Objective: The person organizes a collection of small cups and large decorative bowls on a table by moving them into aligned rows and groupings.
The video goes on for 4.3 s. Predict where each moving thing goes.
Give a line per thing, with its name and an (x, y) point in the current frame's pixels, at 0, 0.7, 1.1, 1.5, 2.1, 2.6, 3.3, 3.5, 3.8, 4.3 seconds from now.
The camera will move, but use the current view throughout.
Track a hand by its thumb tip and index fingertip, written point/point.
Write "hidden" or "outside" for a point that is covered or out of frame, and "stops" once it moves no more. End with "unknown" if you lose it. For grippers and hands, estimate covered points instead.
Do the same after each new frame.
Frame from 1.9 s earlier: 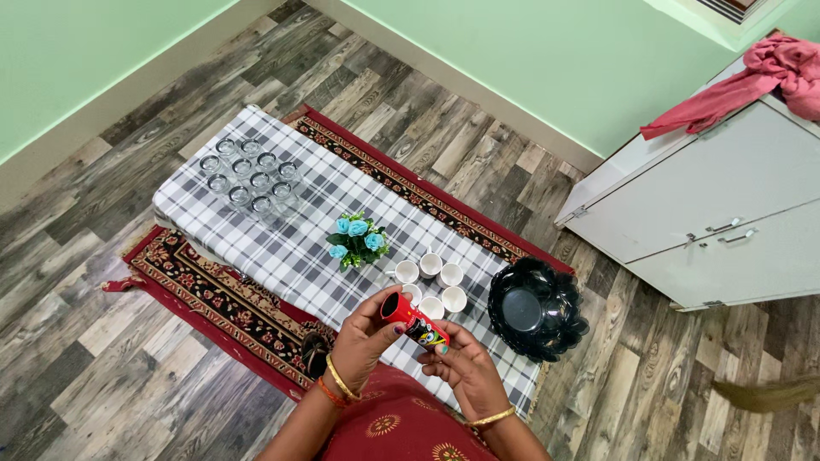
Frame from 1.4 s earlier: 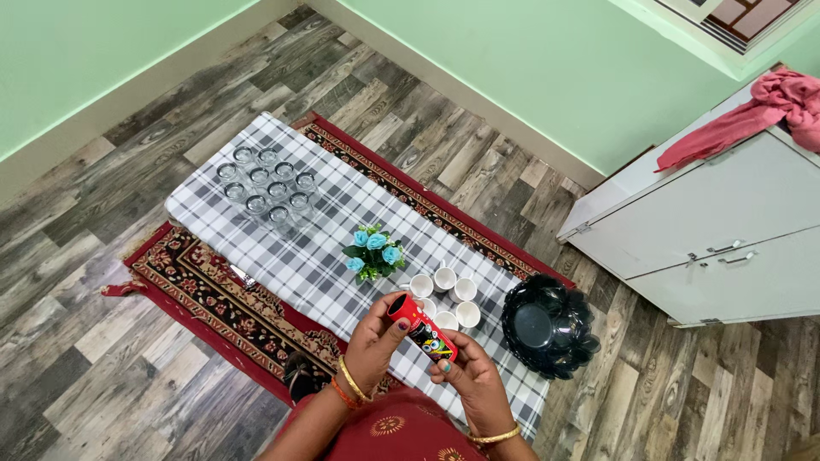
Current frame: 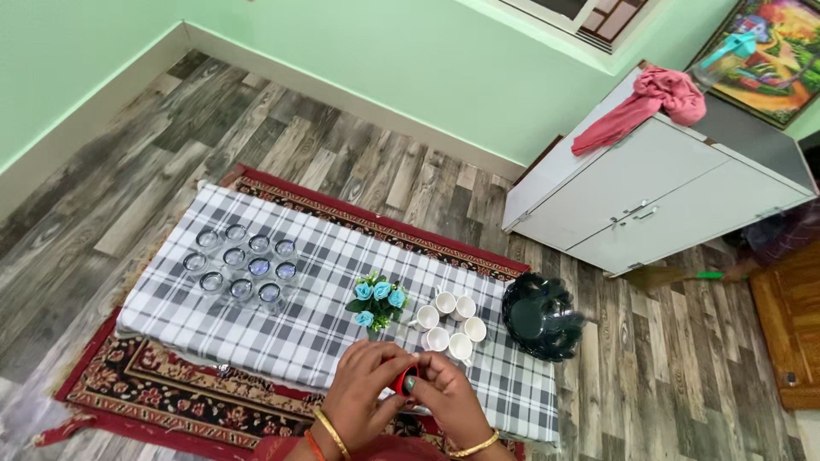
small red cylindrical container: (406, 383) (391, 380) (393, 376) (435, 363) (508, 372) (494, 367) (535, 366) (554, 365) (568, 369) (581, 363)
left hand: (404, 401)/(413, 356) (398, 401)/(395, 358) (405, 392)/(401, 350) (443, 375)/(439, 329) (507, 368)/(495, 338) (485, 358)/(467, 323) (498, 357)/(488, 336) (513, 356)/(500, 332) (529, 380)/(508, 343) (539, 370)/(525, 346)
right hand: (413, 377)/(407, 362) (403, 378)/(394, 372) (385, 408)/(383, 369) (425, 403)/(416, 369) (493, 410)/(476, 370) (491, 400)/(467, 370) (538, 373)/(512, 362) (550, 372)/(525, 364) (560, 376)/(551, 353) (594, 370)/(580, 346)

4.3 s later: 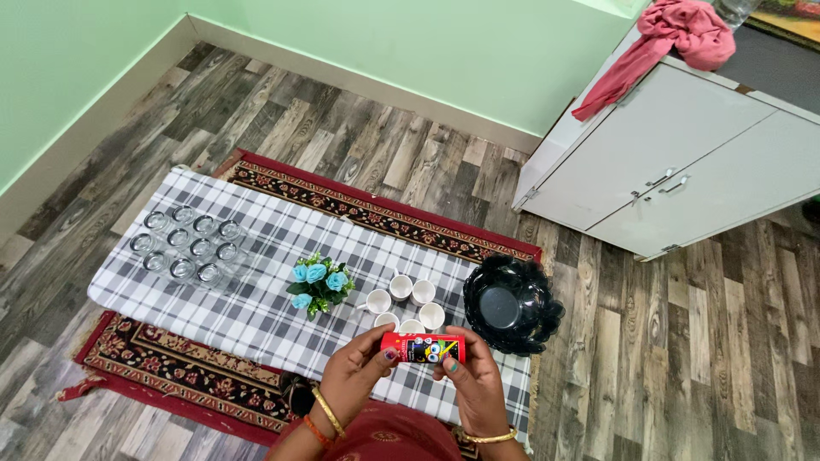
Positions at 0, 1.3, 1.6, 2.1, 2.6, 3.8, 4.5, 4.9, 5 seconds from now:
small red cylindrical container: (423, 348) (430, 284) (442, 263) (442, 259) (440, 265) (436, 301) stops
left hand: (391, 352)/(392, 326) (434, 328)/(435, 311) (453, 293)/(450, 281) (444, 273)/(442, 266) (436, 280)/(433, 277) (393, 357)/(399, 345) (246, 388)/(255, 371) (198, 397)/(208, 382) (187, 392)/(197, 378)
right hand: (446, 357)/(449, 331) (435, 296)/(441, 275) (449, 274)/(452, 257) (445, 265)/(449, 248) (445, 277)/(450, 257) (415, 370)/(411, 358) (281, 351)/(280, 341) (219, 376)/(214, 368) (214, 370)/(208, 361)

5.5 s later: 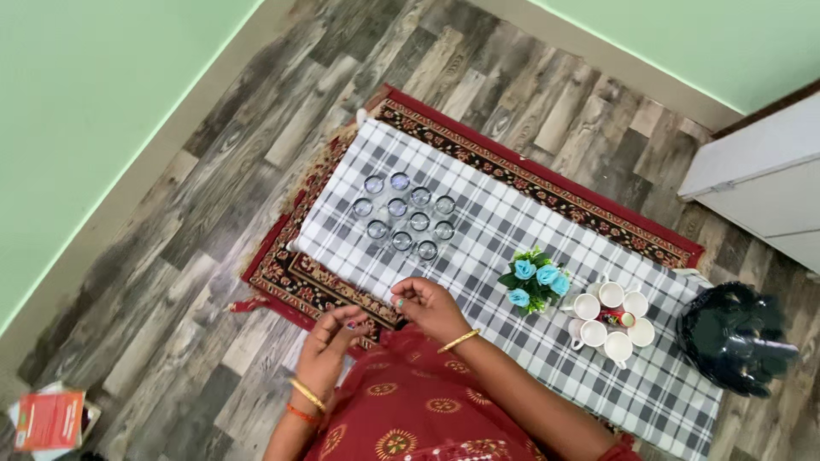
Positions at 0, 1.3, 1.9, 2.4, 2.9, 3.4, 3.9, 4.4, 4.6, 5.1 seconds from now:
clear drinking glass: (425, 251) (425, 251) (425, 251) (425, 251) (425, 251) (425, 251) (531, 219) (573, 216) (602, 225) (647, 215)
left hand: (350, 328)/(354, 311) (385, 207)/(394, 204) (418, 220)/(426, 220) (427, 221)/(435, 219) (466, 212)/(470, 212) (459, 208)/(464, 207) (397, 215)/(396, 214) (469, 195)/(470, 195) (488, 199)/(490, 200) (509, 202)/(513, 202)
right hand: (396, 304)/(394, 297) (403, 235)/(403, 227) (430, 239)/(430, 233) (448, 242)/(447, 238) (487, 249)/(488, 244) (516, 272)/(524, 264) (503, 247)/(511, 235) (533, 267)/(530, 250) (554, 284)/(549, 269) (573, 294)/(578, 277)

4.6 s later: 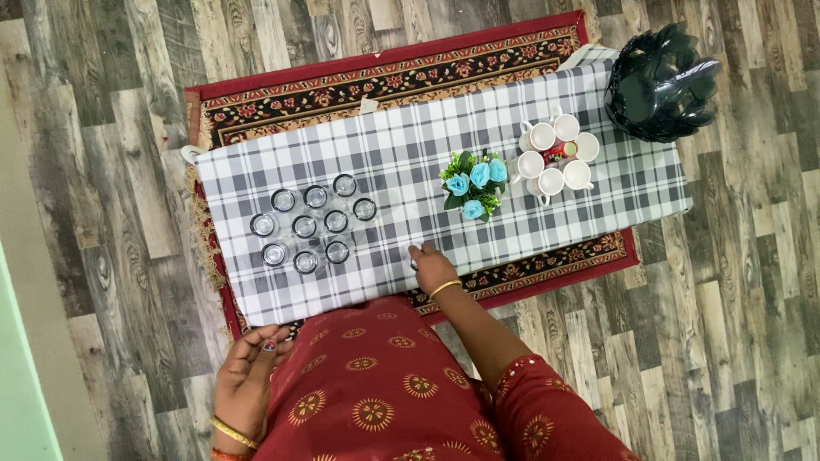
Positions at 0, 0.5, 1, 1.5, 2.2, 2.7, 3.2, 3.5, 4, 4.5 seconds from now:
clear drinking glass: (416, 259) (444, 246) (447, 260) (417, 276) stops
clear drinking glass: (364, 210) (364, 210) (364, 210) (364, 210) (442, 235) (430, 249) (379, 214) (420, 159) (474, 137) (499, 119)
left hand: (267, 345)/(273, 329) (294, 326)/(299, 309) (311, 336)/(318, 320) (313, 351)/(319, 334) (304, 353)/(310, 337) (315, 340)/(319, 325) (290, 379)/(291, 365) (289, 389)/(289, 376) (273, 381)/(271, 373) (294, 378)/(293, 368)
right hand: (425, 269)/(411, 251) (449, 258)/(444, 234) (443, 277)/(444, 243) (422, 249)/(419, 218) (441, 248)/(442, 221) (433, 264)/(430, 239) (395, 226)/(382, 205) (439, 174)/(438, 150) (483, 144)/(493, 119) (505, 128)/(517, 99)

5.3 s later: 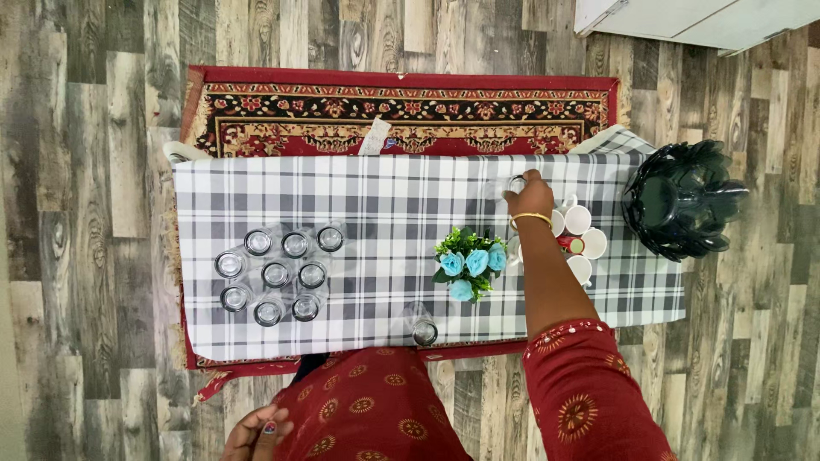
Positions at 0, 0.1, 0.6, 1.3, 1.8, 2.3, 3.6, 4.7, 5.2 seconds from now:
clear drinking glass: (422, 328) (422, 328) (422, 328) (422, 328) hidden hidden (468, 301) (519, 289) (503, 296)
clear drinking glass: (515, 187) (518, 186) (579, 184) stops
clear drinking glass: (331, 239) (331, 239) (331, 239) (470, 259) (475, 236) (423, 242) stops
left hand: (268, 422)/(270, 411) (269, 418)/(271, 406) (286, 418)/(290, 405) (308, 420)/(312, 406) (292, 430)/(293, 418) (311, 388)/(312, 374) (302, 372)/(305, 356) (320, 362)/(323, 347) (314, 363)/(317, 347)
right hand: (505, 195)/(527, 175) (505, 196)/(531, 174) (403, 254)/(389, 222) (461, 272)/(453, 248) (460, 252)/(459, 221) (464, 328)/(460, 300) (473, 308)/(464, 283) (521, 299)/(515, 275) (500, 307)/(502, 281)

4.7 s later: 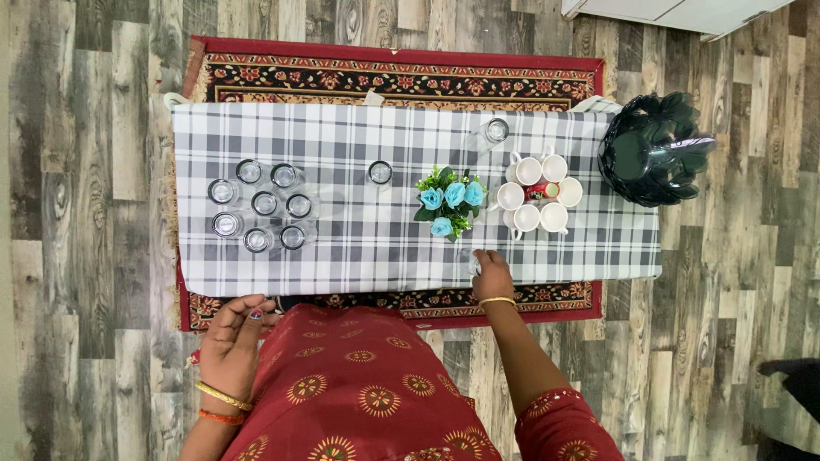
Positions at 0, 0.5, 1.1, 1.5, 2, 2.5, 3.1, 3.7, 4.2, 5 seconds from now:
clear drinking glass: (477, 262) (462, 271) (424, 342) stops
left hand: (255, 316)/(260, 301) (248, 317)/(252, 300) (214, 340)/(217, 324) (190, 361)/(191, 343) (204, 363)/(205, 346) (200, 384)/(202, 366) (240, 393)/(248, 374) (259, 454)/(267, 430) outside outside
right hand: (481, 276)/(476, 252) (459, 284)/(463, 257) (412, 317)/(424, 284) (334, 324)/(341, 280) (311, 283)/(335, 225) (300, 300)/(316, 246) (301, 385)/(300, 360) (345, 403)/(345, 384) outside/(309, 459) outside

